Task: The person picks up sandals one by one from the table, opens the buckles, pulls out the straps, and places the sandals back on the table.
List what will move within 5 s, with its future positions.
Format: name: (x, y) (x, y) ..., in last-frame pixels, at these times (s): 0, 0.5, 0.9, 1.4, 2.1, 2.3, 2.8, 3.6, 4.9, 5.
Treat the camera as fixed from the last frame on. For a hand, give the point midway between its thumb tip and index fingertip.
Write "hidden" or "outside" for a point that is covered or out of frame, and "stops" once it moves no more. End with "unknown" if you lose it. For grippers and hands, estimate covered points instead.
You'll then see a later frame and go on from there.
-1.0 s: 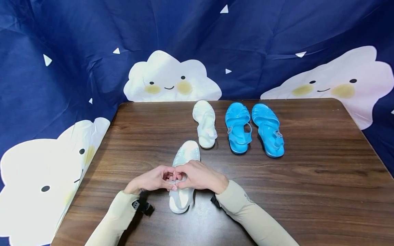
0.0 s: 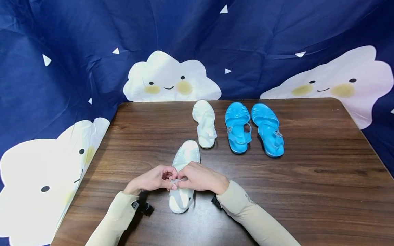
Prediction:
right hand: (184, 185) (187, 185) (188, 183) (188, 181) (183, 178) (184, 174) (187, 177) (184, 175) (199, 156) (201, 157)

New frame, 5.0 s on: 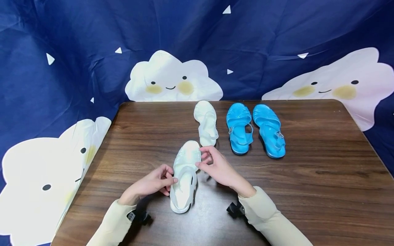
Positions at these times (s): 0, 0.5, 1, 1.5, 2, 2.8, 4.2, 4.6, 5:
white sandal: (185, 177) (185, 177) (185, 177) (185, 177) (184, 176) (180, 159) (178, 138) (179, 137) (178, 133)
left hand: (180, 178) (180, 174) (181, 172) (184, 172) (182, 172) (178, 156) (176, 134) (177, 132) (176, 129)
right hand: (202, 157) (205, 172) (198, 178) (197, 179) (196, 178) (194, 162) (188, 140) (185, 141) (184, 139)

